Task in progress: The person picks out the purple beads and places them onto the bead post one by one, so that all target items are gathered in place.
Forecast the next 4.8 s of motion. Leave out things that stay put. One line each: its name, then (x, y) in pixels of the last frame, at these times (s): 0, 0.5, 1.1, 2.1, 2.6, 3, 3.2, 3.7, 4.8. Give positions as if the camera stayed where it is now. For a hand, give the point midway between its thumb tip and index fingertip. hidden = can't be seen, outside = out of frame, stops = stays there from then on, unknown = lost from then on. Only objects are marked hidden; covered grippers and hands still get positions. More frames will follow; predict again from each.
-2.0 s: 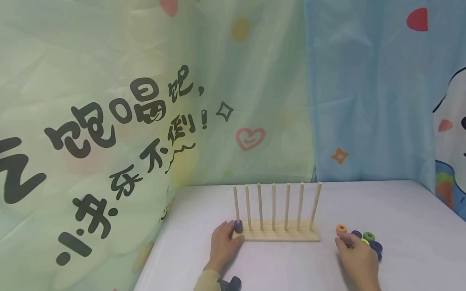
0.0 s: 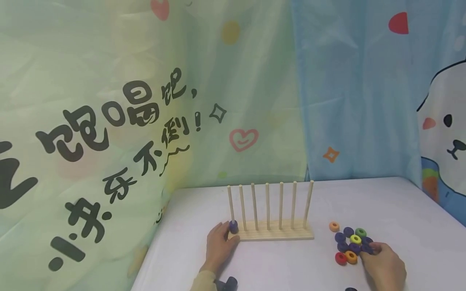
purple ring bead: (368, 250) (367, 249) (373, 247) (353, 234) (338, 233) (321, 234) (314, 234) (297, 239) (277, 245)
right hand: (369, 249) (369, 248) (372, 246) (352, 229) (340, 228) (323, 230) (316, 231) (300, 235) (281, 241)

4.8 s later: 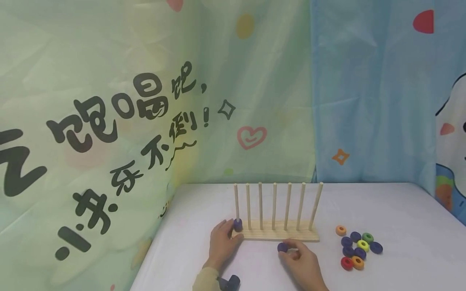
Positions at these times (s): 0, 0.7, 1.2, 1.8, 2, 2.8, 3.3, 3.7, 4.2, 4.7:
purple ring bead: (282, 247) (272, 245) (265, 229) (259, 210) (257, 205) (245, 186) (237, 183) (236, 182) (238, 218) (238, 218)
right hand: (286, 243) (274, 242) (268, 226) (262, 209) (260, 202) (248, 186) (241, 182) (240, 179) (242, 180) (245, 190)

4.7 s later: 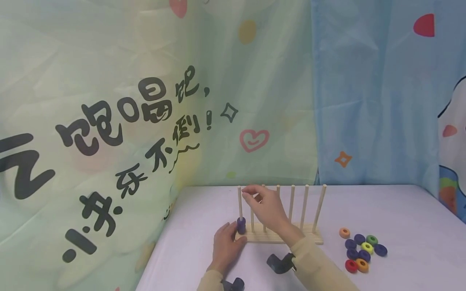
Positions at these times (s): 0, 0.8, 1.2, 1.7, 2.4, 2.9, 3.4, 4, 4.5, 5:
right hand: (248, 192) (267, 216) (276, 227) (294, 235) (317, 232) (346, 230) (368, 232) (387, 239) (386, 243) (384, 247)

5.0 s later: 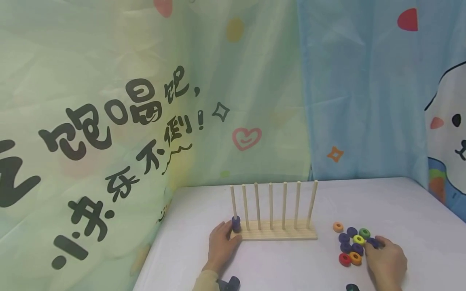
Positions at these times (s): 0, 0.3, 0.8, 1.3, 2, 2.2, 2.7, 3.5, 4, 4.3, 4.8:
purple ring bead: (372, 242) (375, 240) (363, 231) (345, 229) (317, 231) (310, 234) (295, 241) (283, 243) (279, 246) stops
right hand: (377, 239) (378, 237) (369, 228) (348, 225) (320, 228) (311, 230) (297, 236) (287, 240) (281, 243) stops

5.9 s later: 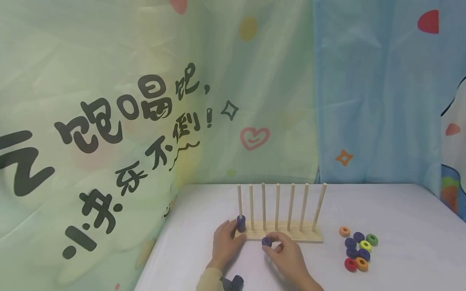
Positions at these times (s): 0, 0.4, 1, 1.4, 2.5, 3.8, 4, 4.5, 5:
purple ring bead: (267, 242) (264, 231) (259, 215) (257, 204) (245, 183) (240, 214) stops
right hand: (270, 239) (267, 228) (262, 213) (260, 204) (249, 181) (245, 183) (244, 184) (248, 194) (255, 213)

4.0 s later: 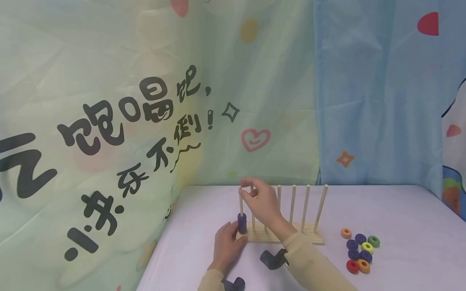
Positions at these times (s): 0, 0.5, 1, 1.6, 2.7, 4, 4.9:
right hand: (246, 185) (250, 195) (256, 214) (267, 229) (289, 242) (320, 236) (359, 240)

